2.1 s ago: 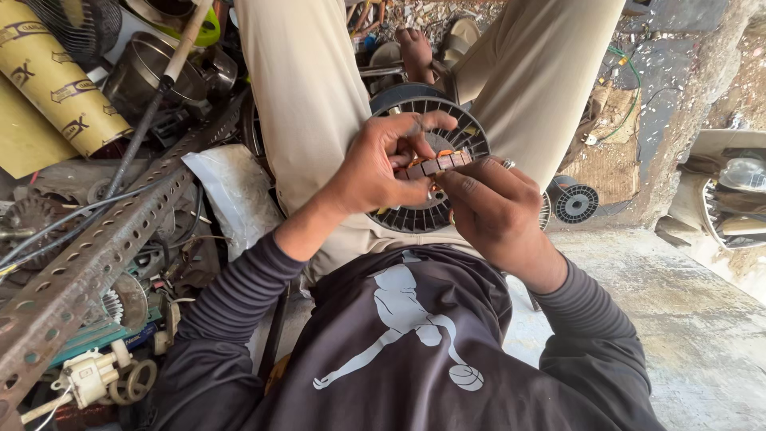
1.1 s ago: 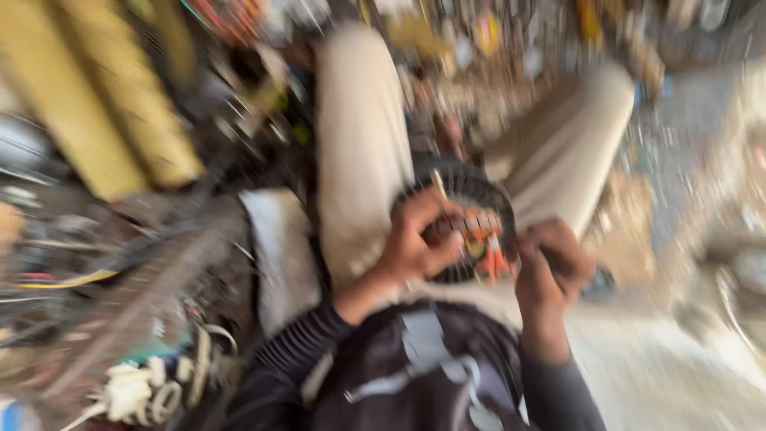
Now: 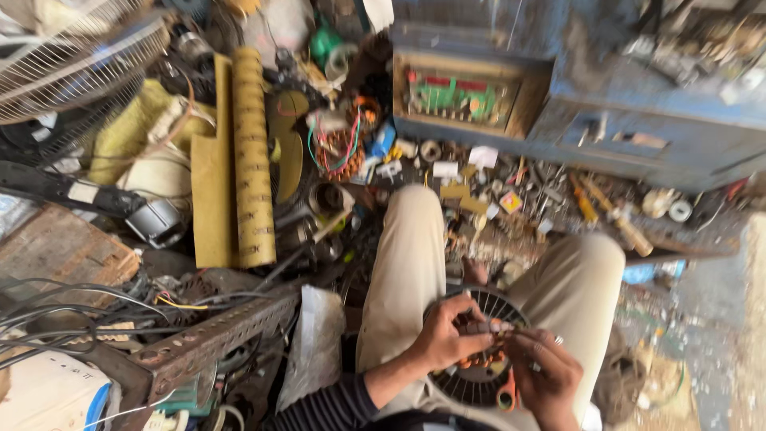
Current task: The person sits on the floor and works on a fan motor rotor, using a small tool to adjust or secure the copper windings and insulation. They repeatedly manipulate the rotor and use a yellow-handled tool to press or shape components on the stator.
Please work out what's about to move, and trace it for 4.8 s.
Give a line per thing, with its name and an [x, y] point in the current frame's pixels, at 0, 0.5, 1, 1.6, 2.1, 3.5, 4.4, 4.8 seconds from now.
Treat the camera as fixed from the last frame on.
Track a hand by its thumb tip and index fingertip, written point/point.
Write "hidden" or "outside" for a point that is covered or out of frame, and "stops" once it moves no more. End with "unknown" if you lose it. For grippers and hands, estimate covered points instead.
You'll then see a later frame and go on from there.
copper-wound fan stator with shaft: [481, 339] [488, 323] [488, 321] [486, 324] [476, 329] [498, 329] [497, 309] [499, 311]
small yellow insulation paper piece: hidden [503, 331] [497, 331] [530, 320] hidden hidden [524, 367] [521, 323]
left hand: [495, 339]/[482, 328] [489, 335]/[482, 319] [489, 333]/[485, 314] [482, 351]/[467, 313] [483, 353]/[472, 320] [500, 340]/[500, 322] [498, 316]/[497, 293] [495, 323]/[501, 319]
right hand: [509, 335]/[510, 330] [511, 333]/[511, 327] [502, 334]/[502, 326] [526, 320]/[532, 325] [503, 384]/[509, 383] [508, 343]/[514, 323] [526, 360]/[531, 354] [524, 323]/[527, 322]

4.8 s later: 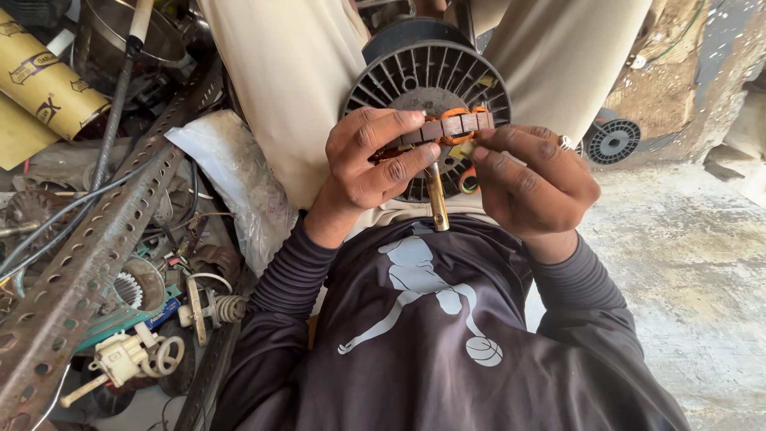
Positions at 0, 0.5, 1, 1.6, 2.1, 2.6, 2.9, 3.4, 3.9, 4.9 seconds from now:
copper-wound fan stator with shaft: [433, 131] [430, 131] [423, 133] [422, 136] [424, 140] [424, 137] [423, 137] [420, 140] [419, 137] [426, 144]
small yellow insulation paper piece: [469, 147] [455, 143] [442, 147] [444, 149] [446, 151] [444, 149] [439, 147] [450, 150] [445, 155] [457, 152]
left hand: [431, 149]/[438, 149] [433, 153]/[439, 149] [429, 157]/[435, 151] [432, 161]/[439, 152] [422, 162]/[440, 157] [423, 158]/[433, 151] [420, 158]/[430, 153] [412, 158]/[428, 155] [426, 169]/[427, 155] [446, 176]/[434, 156]
right hand: [475, 144]/[478, 146] [464, 143]/[467, 146] [458, 147]/[455, 145] [456, 144]/[458, 153] [457, 147]/[463, 153] [459, 145]/[463, 147] [448, 145]/[452, 150] [459, 147]/[462, 153] [458, 148]/[458, 153] [469, 156]/[473, 156]

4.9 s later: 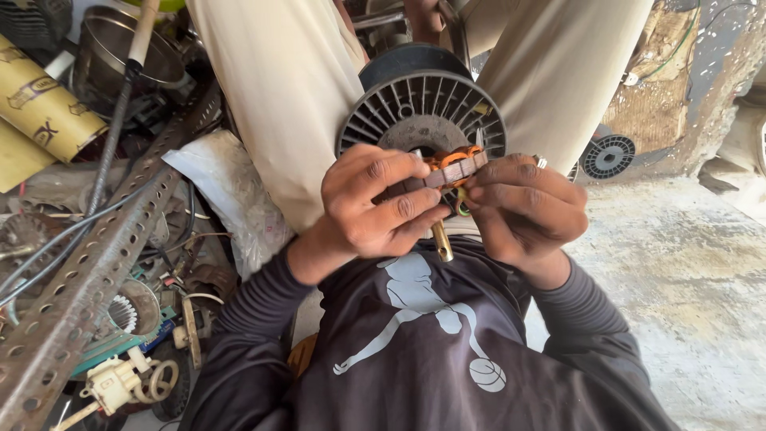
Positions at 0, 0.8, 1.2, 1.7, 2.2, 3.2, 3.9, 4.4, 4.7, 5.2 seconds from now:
copper-wound fan stator with shaft: [431, 175] [437, 163] [437, 164] [435, 168] [431, 174] [443, 176] [448, 202] [437, 198] [437, 190] [441, 190]
small yellow insulation paper piece: [461, 183] [459, 190] [457, 196] [450, 198] [458, 203] hidden hidden hidden hidden hidden
left hand: [450, 206]/[439, 189] [444, 175]/[448, 161] [448, 182]/[442, 181] [448, 183]/[443, 182] [445, 188]/[448, 174] [476, 200]/[471, 176] [470, 229]/[479, 206] [462, 216]/[469, 201] [458, 216]/[466, 207] [462, 221]/[461, 213]
right hand: [473, 187]/[477, 187] [468, 195]/[471, 189] [466, 199]/[473, 194] [464, 195]/[468, 195] [474, 204]/[479, 205] [481, 201]/[489, 193] [486, 203]/[484, 202] [484, 160]/[479, 161] stops

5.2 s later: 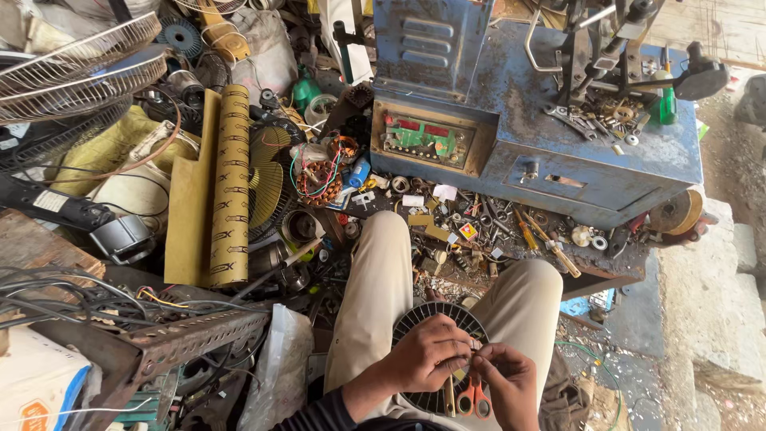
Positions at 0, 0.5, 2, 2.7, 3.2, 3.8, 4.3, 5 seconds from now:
copper-wound fan stator with shaft: [452, 356] [455, 350] [464, 329] [465, 328] stops
left hand: [466, 361]/[467, 352] [462, 357]/[471, 346] [470, 345]/[476, 315] [470, 341]/[474, 316] [470, 342]/[472, 317] [463, 330]/[465, 300] stops
right hand: [479, 360]/[478, 357] [478, 356]/[477, 352] [481, 348]/[481, 344] [481, 347]/[482, 343] [477, 345]/[480, 343] [478, 342]/[483, 335] [473, 342]/[478, 336] [476, 340]/[477, 330]

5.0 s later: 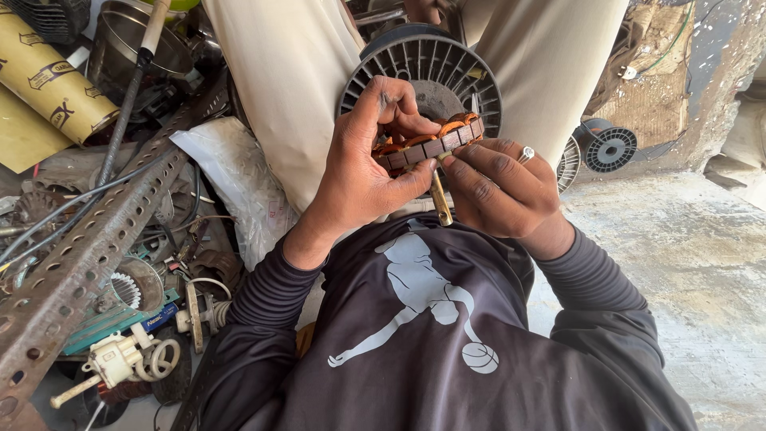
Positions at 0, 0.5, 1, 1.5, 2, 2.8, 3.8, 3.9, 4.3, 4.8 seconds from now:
copper-wound fan stator with shaft: [429, 145] [429, 145] [424, 146] [426, 149] [415, 149] [415, 153] [419, 154] [420, 155] [436, 174] [437, 201]
small yellow insulation paper piece: [444, 157] [444, 155] [439, 157] [445, 163] [435, 178] hidden [440, 170] [443, 171] [459, 176] hidden
left hand: [437, 157]/[415, 108] [435, 155]/[415, 113] [428, 160]/[406, 108] [437, 173]/[409, 120] [445, 190]/[396, 157] [441, 187]/[405, 192] [442, 181]/[405, 168] [448, 184]/[411, 165] [446, 194]/[423, 164] [439, 205]/[414, 167]
right hand: [455, 160]/[451, 154] [446, 165]/[446, 154] [457, 156]/[448, 152] [455, 166]/[473, 145] [450, 189]/[465, 168] [451, 191]/[469, 175] [448, 184]/[451, 162] [449, 188]/[452, 162] [455, 188]/[467, 191] [463, 207]/[510, 166]

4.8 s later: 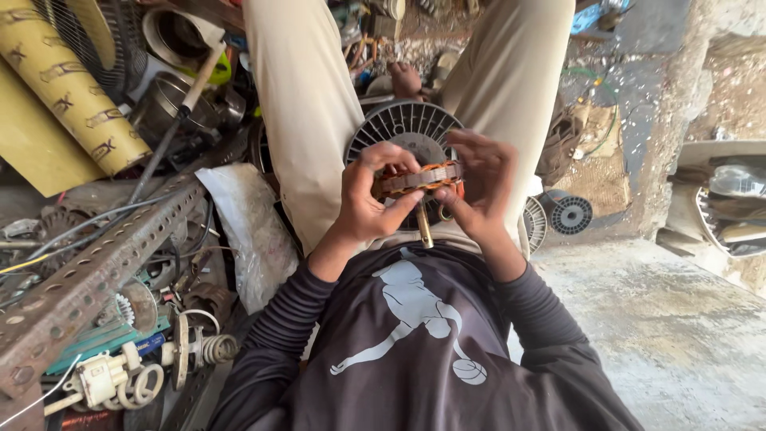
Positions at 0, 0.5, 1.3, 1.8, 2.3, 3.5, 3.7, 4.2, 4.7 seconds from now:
copper-wound fan stator with shaft: [419, 180] [421, 173] [417, 168] [419, 153] stops
left hand: [420, 189]/[401, 149] [425, 191]/[409, 155] [408, 194]/[405, 155] [361, 183]/[360, 174] [378, 188]/[377, 181] [409, 215]/[407, 216] [408, 220]/[406, 221] [401, 222]/[399, 224] [406, 229]/[398, 227]
right hand: [439, 185]/[473, 151] [437, 189]/[439, 160] [434, 173]/[446, 139] [439, 153]/[422, 123] [452, 159]/[462, 116] [433, 219]/[429, 207] [425, 214]/[424, 210] [419, 212]/[415, 205] [419, 210]/[417, 205]

